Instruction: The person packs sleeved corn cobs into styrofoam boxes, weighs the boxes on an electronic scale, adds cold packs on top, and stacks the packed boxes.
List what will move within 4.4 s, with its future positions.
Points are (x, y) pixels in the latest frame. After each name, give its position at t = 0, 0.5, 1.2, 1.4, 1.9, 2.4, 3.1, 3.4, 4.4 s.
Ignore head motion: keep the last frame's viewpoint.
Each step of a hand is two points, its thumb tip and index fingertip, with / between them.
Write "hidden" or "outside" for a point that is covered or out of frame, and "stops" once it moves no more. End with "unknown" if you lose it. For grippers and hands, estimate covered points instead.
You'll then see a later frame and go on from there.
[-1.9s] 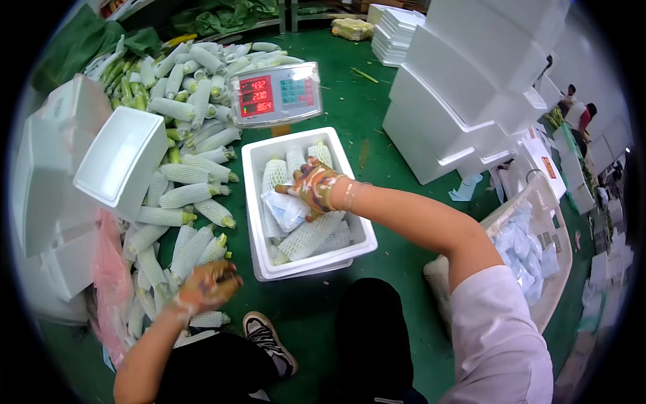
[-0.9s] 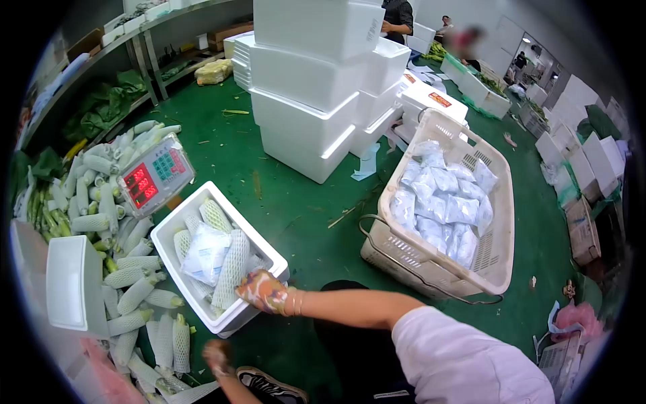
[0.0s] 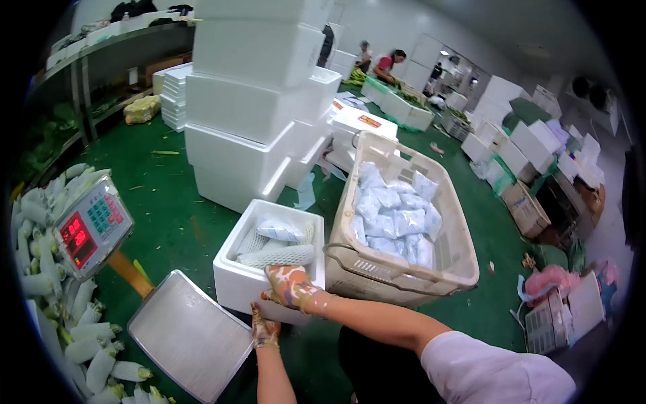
white foam box packed with corn: (273, 261) (282, 248) (282, 248) (282, 248) (282, 248) (281, 261) (294, 219) (297, 235) (214, 223)
beige crate of cold packs: (399, 222) (399, 222) (418, 233) (419, 233) (411, 229) (397, 233) stops
left hand: (251, 304)/(263, 293) (310, 291)/(306, 288) (376, 270)/(361, 253) (373, 263)/(360, 252) (333, 245)/(325, 234) (272, 299)/(251, 309) (289, 235)/(259, 243) (269, 246)/(239, 239) (217, 240)/(196, 246)
right hand: (268, 292)/(273, 279) (467, 228)/(473, 216) (462, 226)/(465, 228) (465, 240)/(471, 240) (464, 234)/(472, 218) (297, 319)/(300, 310) (293, 251)/(296, 241) (309, 282)/(309, 272) (264, 216)/(262, 217)

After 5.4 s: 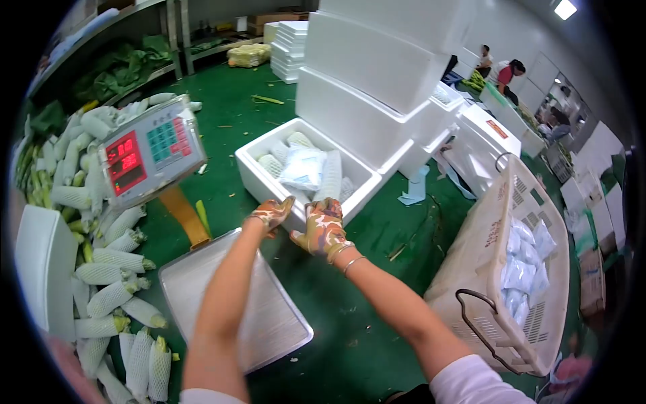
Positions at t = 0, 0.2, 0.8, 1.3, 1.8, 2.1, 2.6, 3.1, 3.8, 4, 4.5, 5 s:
white foam box packed with corn: (307, 177) (302, 179) (275, 189) (251, 182) stops
white foam box: (45, 273) (45, 273) (45, 273) hidden (203, 299) (221, 278) stops
corn cob in white net sleeve: hidden hidden outside outside outside outside outside outside (140, 403) (138, 385) (144, 374) (145, 375)
corn cob in white net sleeve: hidden hidden hidden (110, 299) (110, 299) (110, 299) (110, 299) (103, 302) (104, 317) (146, 357) (154, 362) (154, 362)
corn cob in white net sleeve: hidden hidden (142, 364) (142, 364) (142, 364) (142, 364) outside outside stops
corn cob in white net sleeve: hidden hidden (159, 371) (159, 371) (159, 371) (159, 371) (197, 402) outside stops
corn cob in white net sleeve: hidden hidden hidden hidden hidden hidden (97, 275) (97, 275) (97, 275) (97, 275) (99, 272) (97, 372)
left hand: (295, 202)/(277, 213) (249, 249)/(244, 240) (175, 359)/(171, 341) unknown
right hand: (298, 232)/(312, 211) (292, 227)/(307, 215) (286, 227)/(297, 195) (94, 350)/(54, 310) (225, 379)/(218, 367) (138, 391)/(118, 370) outside (111, 309)/(99, 288) (105, 333)/(108, 306) (151, 374)/(154, 353) (112, 299)/(116, 280) (136, 388)/(134, 373)

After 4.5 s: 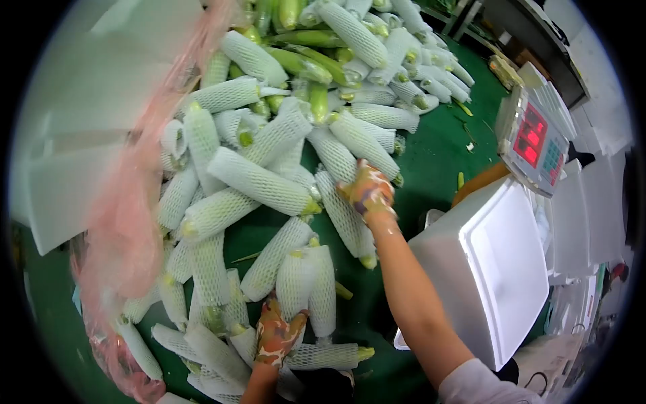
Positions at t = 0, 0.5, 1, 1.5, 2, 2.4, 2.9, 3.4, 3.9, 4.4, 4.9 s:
corn cob in white net sleeve: (363, 146) (256, 277) (239, 292) (215, 261) (283, 223) (251, 293) (256, 348) (290, 359) (532, 286) (495, 283) (487, 275)
corn cob in white net sleeve: (278, 136) (278, 136) (288, 188) (301, 170) (347, 266) (344, 281) (316, 342) (367, 367) (544, 254) (512, 293) hidden
corn cob in white net sleeve: (262, 182) (262, 182) (262, 182) (262, 182) (270, 231) (279, 276) (303, 370) (316, 351) hidden hidden hidden
left hand: (298, 316)/(283, 300) (246, 280)/(257, 261) (242, 295)/(244, 284) (215, 278)/(216, 263) (300, 208)/(303, 207) (237, 298)/(251, 266) (243, 364)/(255, 335) (296, 355)/(298, 325) (527, 281)/(529, 259) (467, 234)/(445, 195) (477, 194)/(476, 176)
right hand: (344, 185)/(365, 169) (306, 322)/(307, 294) (299, 226)/(318, 195) (295, 186)/(296, 175) (370, 277)/(343, 266) (342, 297)/(331, 273) (338, 366)/(316, 342) (358, 398)/(358, 363) (556, 270)/(538, 252) (519, 266)/(523, 240) (475, 293)/(492, 259)

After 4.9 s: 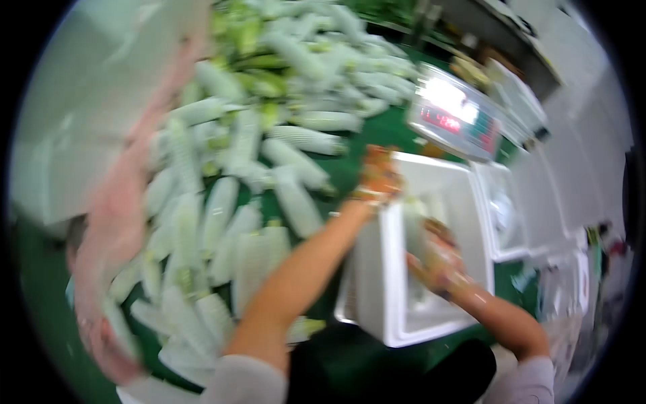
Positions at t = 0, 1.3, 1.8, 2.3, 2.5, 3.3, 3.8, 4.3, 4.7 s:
white foam box: (422, 247) (204, 210) stops
pink plastic sheet: (111, 227) (107, 203) (109, 209) stops
corn cob in white net sleeve: hidden (152, 145) (191, 200) (154, 199) (162, 222) (163, 235) (163, 264) (188, 270) (192, 270)
corn cob in white net sleeve: hidden (160, 124) (160, 124) (160, 124) (178, 126) (175, 174) stops
corn cob in white net sleeve: hidden hidden (148, 163) (148, 163) (148, 163) (181, 135) (177, 233) (191, 226) (191, 226)
corn cob in white net sleeve: hidden hidden hidden hidden hidden hidden (140, 150) (177, 149) (154, 139)
left hand: (400, 168)/(400, 154) (99, 169)/(95, 163) (127, 177)/(135, 168) (148, 209)/(157, 198) (159, 231)/(164, 224) (158, 240)/(164, 236) (145, 267)/(158, 258) (181, 282)/(162, 276) (190, 285)/(175, 276)
right hand: (408, 259)/(419, 223) (151, 145)/(166, 135) (175, 211)/(181, 198) (144, 161)/(141, 141) (180, 137)/(185, 118) (171, 142)/(181, 138) (156, 213)/(163, 194) (175, 158)/(180, 157) (162, 126)/(164, 132)

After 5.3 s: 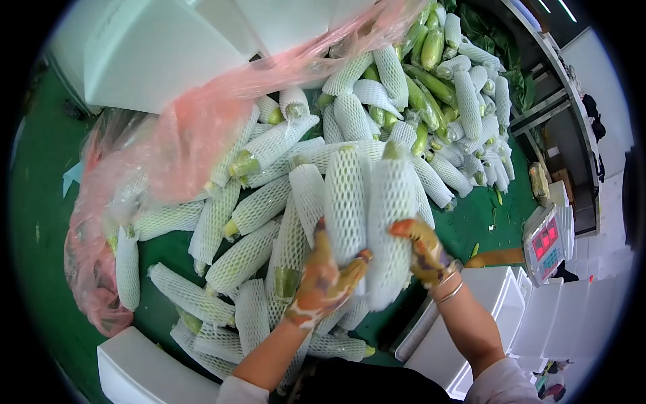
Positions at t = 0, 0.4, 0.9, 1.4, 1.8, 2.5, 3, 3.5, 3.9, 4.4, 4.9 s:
corn cob in white net sleeve: (308, 200) (308, 200) (308, 200) (308, 200) (308, 200) (308, 200) (308, 200) (308, 200) (308, 200) (324, 216) (359, 225)
corn cob in white net sleeve: (392, 222) (380, 202) (386, 221) (533, 347) (501, 346) (500, 341) (515, 337) (509, 332) hidden hidden hidden
corn cob in white net sleeve: (346, 207) (345, 220) (347, 222) (509, 313) (486, 342) (493, 328) hidden hidden hidden hidden hidden
corn cob in white net sleeve: (275, 144) (288, 136) (320, 181) (514, 295) (507, 325) (491, 323) (502, 306) (503, 320) (502, 323) hidden hidden
left hand: (353, 266)/(334, 223) (278, 154)/(271, 139) (309, 215)/(314, 211) (481, 334)/(494, 315) (503, 340)/(495, 331) (475, 362)/(475, 345) (481, 340)/(487, 322) (466, 358)/(478, 327) (463, 366)/(471, 334) (342, 244)/(320, 212) (260, 185)/(253, 166)
right hand: (426, 243)/(386, 235) (372, 203)/(381, 203) (394, 214)/(371, 206) (538, 362)/(524, 337) (508, 339)/(516, 330) (472, 366)/(467, 362) (496, 356)/(508, 343) (487, 330)/(492, 318) (479, 336)/(485, 324) (462, 338)/(472, 314) (420, 245)/(442, 224)

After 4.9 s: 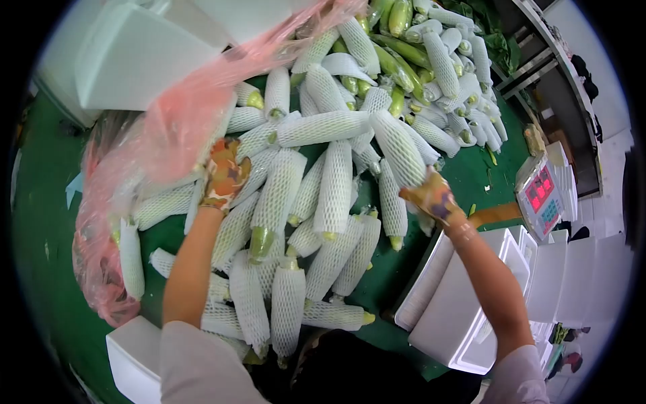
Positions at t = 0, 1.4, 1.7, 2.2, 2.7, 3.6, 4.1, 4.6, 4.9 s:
pink plastic sheet: (172, 136) (172, 136) (172, 136) (178, 90) (133, 45) (238, 114) (200, 128) stops
corn cob in white net sleeve: (401, 157) (382, 177) stops
corn cob in white net sleeve: hidden (251, 225) (239, 204) (239, 204) (239, 204) (239, 204) (239, 204) (239, 204) hidden
corn cob in white net sleeve: hidden hidden hidden hidden hidden hidden (223, 136) (239, 106) (283, 186)
corn cob in white net sleeve: (325, 91) (325, 91) (325, 91) (325, 91) (325, 91) (332, 92) (275, 150) stops
corn cob in white net sleeve: hidden (310, 107) (310, 107) (310, 107) (310, 107) (324, 97) (332, 92) (344, 97) (342, 178)
left hand: (240, 159)/(233, 143) (230, 144)/(233, 117) (225, 140)/(224, 117) (181, 71)/(188, 48) outside (269, 124)/(260, 114) (218, 113)/(211, 114) (246, 115)/(226, 108) (275, 177)/(286, 176)
right hand: (400, 198)/(423, 178) (285, 201)/(277, 166) (280, 191)/(282, 161) (299, 179)/(311, 157) (312, 189)/(318, 167) (331, 114)/(348, 98) (329, 99)/(348, 94) (355, 120)/(350, 127) (355, 204)/(367, 187)

